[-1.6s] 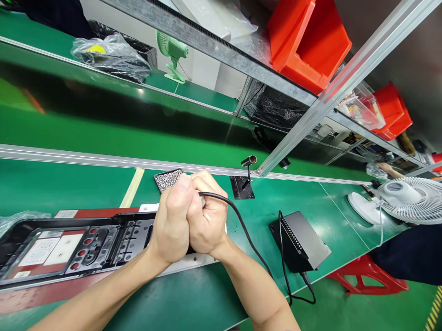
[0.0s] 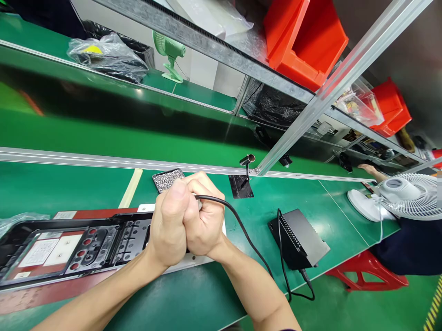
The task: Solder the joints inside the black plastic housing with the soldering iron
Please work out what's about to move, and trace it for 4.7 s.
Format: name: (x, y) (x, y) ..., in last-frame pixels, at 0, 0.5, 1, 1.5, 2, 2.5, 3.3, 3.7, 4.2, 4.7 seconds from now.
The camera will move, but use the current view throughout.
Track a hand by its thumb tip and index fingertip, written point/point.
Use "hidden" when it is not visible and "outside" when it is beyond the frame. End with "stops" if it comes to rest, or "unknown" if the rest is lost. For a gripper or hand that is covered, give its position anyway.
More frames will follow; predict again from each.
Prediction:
yellow-handled soldering iron: (195, 206) (194, 207) (194, 208) (194, 207) (197, 215) (180, 227) (168, 229) (163, 230) stops
left hand: (183, 178)/(188, 212) (184, 178)/(185, 217) (183, 180)/(190, 218) (183, 177)/(185, 215) (200, 184)/(215, 216) (139, 198)/(191, 209) (160, 248)/(154, 205) (167, 261)/(144, 205) (162, 256)/(145, 205) (163, 258)/(146, 206)
right hand: (159, 208)/(181, 210) (153, 211)/(173, 210) (162, 205)/(175, 212) (166, 199)/(172, 210) (188, 196)/(171, 207) (187, 193)/(186, 221) (192, 185)/(200, 223) (186, 189)/(197, 226) (183, 189)/(196, 225) (182, 189)/(195, 227)

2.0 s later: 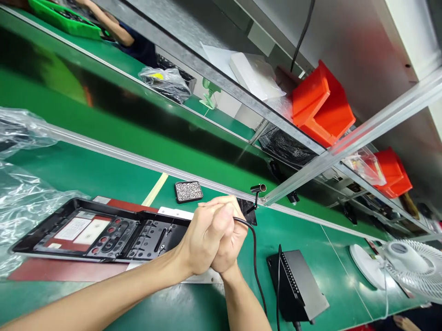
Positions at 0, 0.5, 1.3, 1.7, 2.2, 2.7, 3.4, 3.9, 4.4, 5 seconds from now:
yellow-handled soldering iron: (222, 230) (211, 237) (200, 235) (197, 236) (196, 235) stops
left hand: (232, 203)/(232, 235) (205, 206)/(214, 223) (161, 255)/(171, 210) (166, 270)/(167, 208) (165, 264)/(168, 208) stops
right hand: (222, 212)/(202, 217) (224, 209)/(210, 233) (233, 204)/(224, 237) (230, 207)/(222, 239) (229, 206)/(222, 238) (227, 206)/(222, 240) (226, 206)/(220, 239) (226, 206)/(220, 239) (223, 206)/(219, 239) (224, 209)/(219, 240)

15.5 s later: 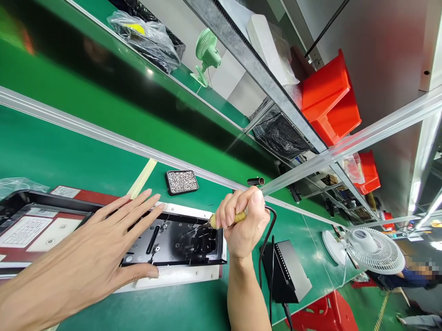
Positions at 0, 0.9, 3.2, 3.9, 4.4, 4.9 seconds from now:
yellow-handled soldering iron: (221, 220) (225, 218) hidden (218, 199) (226, 200) (231, 201)
left hand: (158, 263)/(165, 206) (148, 260)/(161, 208) unknown
right hand: (255, 181)/(239, 215) (243, 180)/(229, 210) unknown

